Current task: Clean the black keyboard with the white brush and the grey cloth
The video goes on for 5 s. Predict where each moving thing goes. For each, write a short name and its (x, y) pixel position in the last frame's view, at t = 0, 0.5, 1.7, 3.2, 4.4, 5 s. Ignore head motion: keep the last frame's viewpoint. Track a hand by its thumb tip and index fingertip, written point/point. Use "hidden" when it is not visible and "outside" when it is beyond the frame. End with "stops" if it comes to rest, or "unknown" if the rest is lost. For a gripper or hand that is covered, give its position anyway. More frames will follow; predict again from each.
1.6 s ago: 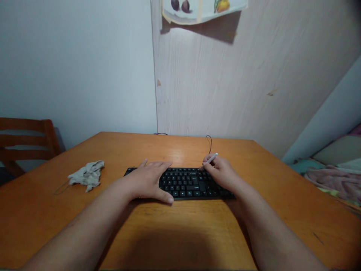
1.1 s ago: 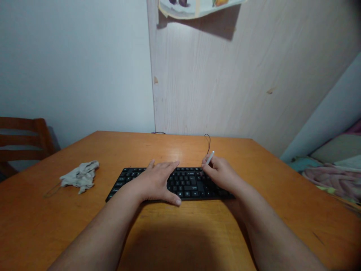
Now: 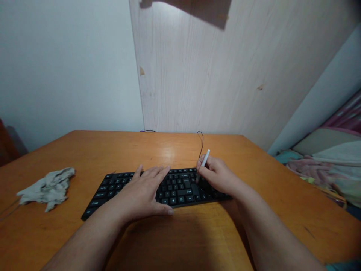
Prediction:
white-handled brush: (203, 165) (204, 165) (203, 163) (207, 163) (209, 162) (212, 158)
right hand: (199, 168)/(200, 171) (199, 168)/(200, 172) (199, 166)/(199, 168) (203, 165)/(203, 168) (204, 164)/(204, 168) (207, 161)/(207, 163)

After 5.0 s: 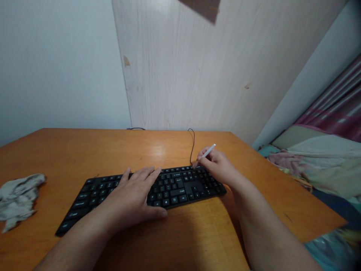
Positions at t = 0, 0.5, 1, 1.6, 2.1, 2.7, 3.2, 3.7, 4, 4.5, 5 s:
white-handled brush: (204, 156) (204, 155) (204, 159) (205, 157) (212, 158) (212, 166) (211, 165) (212, 176) (213, 165) (214, 175) (213, 162)
right hand: (199, 159)/(199, 161) (201, 160)/(201, 162) (200, 163)/(200, 165) (199, 159)/(201, 164) (206, 158)/(205, 162) (207, 167)/(206, 173) (208, 167)/(206, 172) (210, 178)/(211, 182) (208, 167)/(208, 172) (211, 178)/(212, 183) (209, 164)/(208, 168)

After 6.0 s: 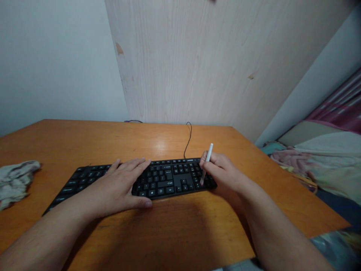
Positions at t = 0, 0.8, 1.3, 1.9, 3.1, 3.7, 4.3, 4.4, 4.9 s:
white-handled brush: (206, 163) (205, 160) (205, 159) (207, 160) (210, 160) (210, 156) (210, 162) (210, 165) (209, 155)
right hand: (203, 164)/(204, 170) (200, 162)/(200, 168) (201, 159)/(201, 165) (202, 159)/(203, 166) (206, 161)/(207, 168) (205, 158)/(205, 164) (206, 163)/(208, 170) (206, 166)/(208, 172) (204, 156)/(205, 162)

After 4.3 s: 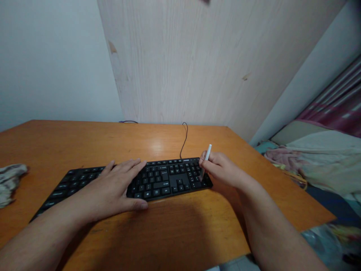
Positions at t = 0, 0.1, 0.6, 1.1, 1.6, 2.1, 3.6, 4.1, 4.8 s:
white-handled brush: (205, 162) (205, 165) (205, 155) (207, 162) (208, 153) (210, 160) (208, 162) (214, 154) (215, 154)
right hand: (202, 163)/(204, 170) (202, 166)/(204, 172) (200, 156)/(201, 162) (202, 164)/(205, 170) (203, 155)/(202, 160) (206, 162)/(209, 169) (204, 162)/(207, 169) (208, 155)/(211, 162) (210, 155)/(213, 162)

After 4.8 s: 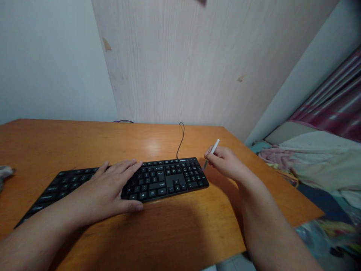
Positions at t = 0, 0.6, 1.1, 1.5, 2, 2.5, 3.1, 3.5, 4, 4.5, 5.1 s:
white-handled brush: (211, 154) (199, 164) (203, 161) (207, 157) (208, 156) (208, 155) (203, 154) (207, 153) (203, 154) (193, 159) (195, 170)
right hand: (206, 155)/(209, 162) (191, 167)/(196, 172) (195, 161)/(200, 167) (198, 154)/(203, 160) (201, 153)/(206, 161) (202, 150)/(207, 160) (198, 149)/(202, 159) (202, 149)/(205, 158) (196, 150)/(199, 159) (188, 160)/(189, 165) (190, 168)/(194, 173)

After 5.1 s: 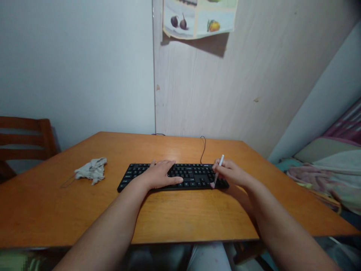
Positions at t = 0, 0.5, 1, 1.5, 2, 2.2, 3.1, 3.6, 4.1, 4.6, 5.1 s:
white-handled brush: (218, 171) (214, 162) (213, 168) (213, 166) (211, 168) (212, 170) (209, 173) (210, 168) (214, 169) (212, 168) (216, 169)
left hand: (183, 180)/(176, 163) (171, 170)/(164, 160) (155, 160)/(154, 160) (156, 161)/(156, 166) stops
right hand: (213, 169)/(216, 173) (208, 162)/(212, 166) (208, 166)/(212, 171) (208, 165)/(212, 170) (207, 167)/(210, 172) (206, 170)/(209, 174) (202, 171)/(206, 175) (205, 168)/(208, 171) (209, 170)/(212, 170) (209, 169)/(211, 170) (212, 169)/(215, 171)

